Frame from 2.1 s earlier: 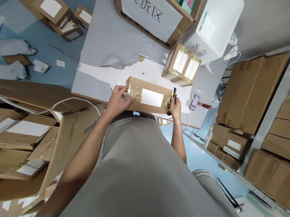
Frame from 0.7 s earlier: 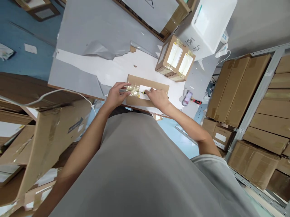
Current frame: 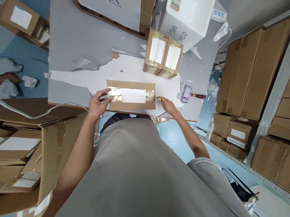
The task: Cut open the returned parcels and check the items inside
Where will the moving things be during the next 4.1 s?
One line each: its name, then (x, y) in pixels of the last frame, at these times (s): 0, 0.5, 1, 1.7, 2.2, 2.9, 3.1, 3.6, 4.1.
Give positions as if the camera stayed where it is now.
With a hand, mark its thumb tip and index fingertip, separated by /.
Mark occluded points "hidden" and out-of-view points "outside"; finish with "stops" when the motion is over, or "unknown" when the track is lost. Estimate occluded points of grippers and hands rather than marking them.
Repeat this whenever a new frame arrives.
large taped cardboard parcel: (131, 95) (117, 96) (135, 95) (138, 95) (136, 96) (137, 96) (138, 98) (139, 100) (138, 94)
black and yellow utility knife: (159, 98) (149, 99) (155, 93) (125, 103) (123, 105) (120, 103) (122, 104) (125, 119) (162, 98)
left hand: (113, 96)/(109, 90) (92, 95)/(88, 91) unknown
right hand: (161, 101)/(159, 99) (148, 96)/(145, 97) (155, 94)/(153, 89) (118, 106)/(123, 99) (120, 107)/(124, 101) (120, 107)/(123, 104) (121, 109)/(125, 108) (126, 125)/(127, 123) (159, 101)/(159, 97)

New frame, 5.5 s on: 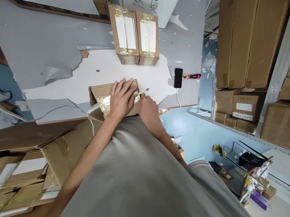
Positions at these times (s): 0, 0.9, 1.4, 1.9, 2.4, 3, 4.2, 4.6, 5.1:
large taped cardboard parcel: (114, 99) (115, 97) (117, 98) (117, 100) (117, 100) (115, 100) (120, 100) (122, 103) (134, 93)
black and yellow utility knife: (141, 96) (141, 96) (164, 95) (159, 90) (156, 86) (153, 93) stops
left hand: (137, 94)/(139, 86) (137, 92)/(136, 88) (135, 96)/(135, 88) (134, 97)/(134, 90) (137, 96)/(136, 87) (136, 95)/(137, 88) (134, 96)/(141, 87) (70, 80)/(76, 71) (104, 87)/(112, 92)
right hand: (143, 102)/(141, 99) (144, 102)/(141, 98) (162, 90)/(159, 94) unknown

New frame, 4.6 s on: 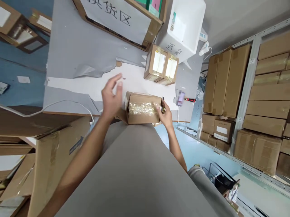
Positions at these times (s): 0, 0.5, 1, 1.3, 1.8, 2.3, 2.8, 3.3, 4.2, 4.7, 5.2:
large taped cardboard parcel: (144, 108) (152, 103) (143, 93) (143, 95) (143, 96) (143, 93) (140, 93) (142, 94) (143, 95) (149, 100) (149, 100)
flat pink product box: hidden hidden hidden hidden (155, 92) (155, 92) (155, 92) hidden hidden (150, 86) (160, 93)
left hand: (124, 85)/(125, 79) (130, 93)/(133, 98) (119, 91)/(116, 95) (127, 100)/(120, 100) (123, 109)/(119, 91) (138, 108)/(144, 98) (124, 94)/(122, 85) (135, 93)/(135, 89) (135, 93)/(133, 92) (148, 91)/(137, 93) (147, 94)/(141, 88)
right hand: (156, 106)/(161, 99) (171, 105)/(171, 104) unknown

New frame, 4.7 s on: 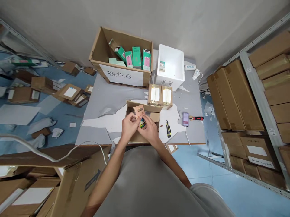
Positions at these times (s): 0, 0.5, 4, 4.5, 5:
large taped cardboard parcel: (143, 122) (143, 122) (167, 159) outside (180, 193)
flat pink product box: (140, 113) (147, 116) hidden hidden hidden
left hand: (143, 117)/(136, 120) (142, 119)/(140, 116) (161, 141)/(158, 144) (181, 201)/(180, 201) (175, 190)/(172, 193)
right hand: (137, 125)/(139, 115) (152, 119)/(150, 115) unknown

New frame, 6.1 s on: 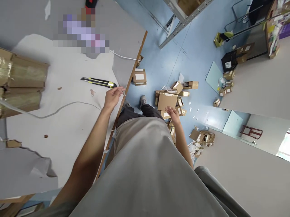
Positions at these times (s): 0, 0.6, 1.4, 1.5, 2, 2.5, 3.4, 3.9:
small taped parcel with white label: (19, 101) (19, 101) (19, 101) (19, 101) outside outside (73, 137) (81, 133)
left hand: (122, 85)/(124, 89) (130, 83)/(128, 86) (132, 86)/(132, 87) (125, 95)/(124, 93) (81, 150)/(74, 143) (61, 173)/(60, 162) (85, 149)/(76, 149) (90, 147)/(91, 145)
right hand: (168, 106)/(166, 108) (169, 103)/(166, 104) (145, 82)/(146, 83) (135, 81)/(137, 82) outside (22, 113)/outside (93, 119)/(87, 112) (98, 110)/(98, 110)

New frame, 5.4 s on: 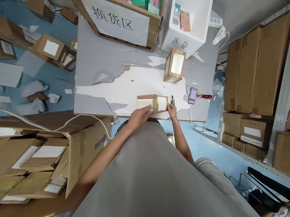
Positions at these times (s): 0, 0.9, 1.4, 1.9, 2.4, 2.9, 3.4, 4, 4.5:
black and yellow utility knife: (173, 101) (173, 101) (173, 101) (173, 101) (172, 103) (172, 104) (167, 100) (140, 99) (136, 98)
small taped parcel with white label: (153, 104) (131, 104) (141, 102) (139, 97) stops
small taped parcel with white label: (175, 65) (175, 65) (175, 65) (175, 65) (172, 63) (167, 60) stops
left hand: (152, 112)/(153, 108) (115, 107)/(114, 108) (126, 105)/(125, 106) (127, 94)/(123, 91) (159, 81)/(158, 75) (125, 94)/(120, 89) (129, 101)/(127, 97) (131, 101)/(131, 95) (131, 101)/(132, 95)
right hand: (167, 102)/(166, 105) (134, 104)/(136, 106) (153, 101)/(153, 104) (158, 93)/(160, 92) (165, 74)/(177, 66) (167, 97)/(176, 93) (163, 102)/(165, 103) (140, 101)/(138, 98) (137, 100)/(139, 98)

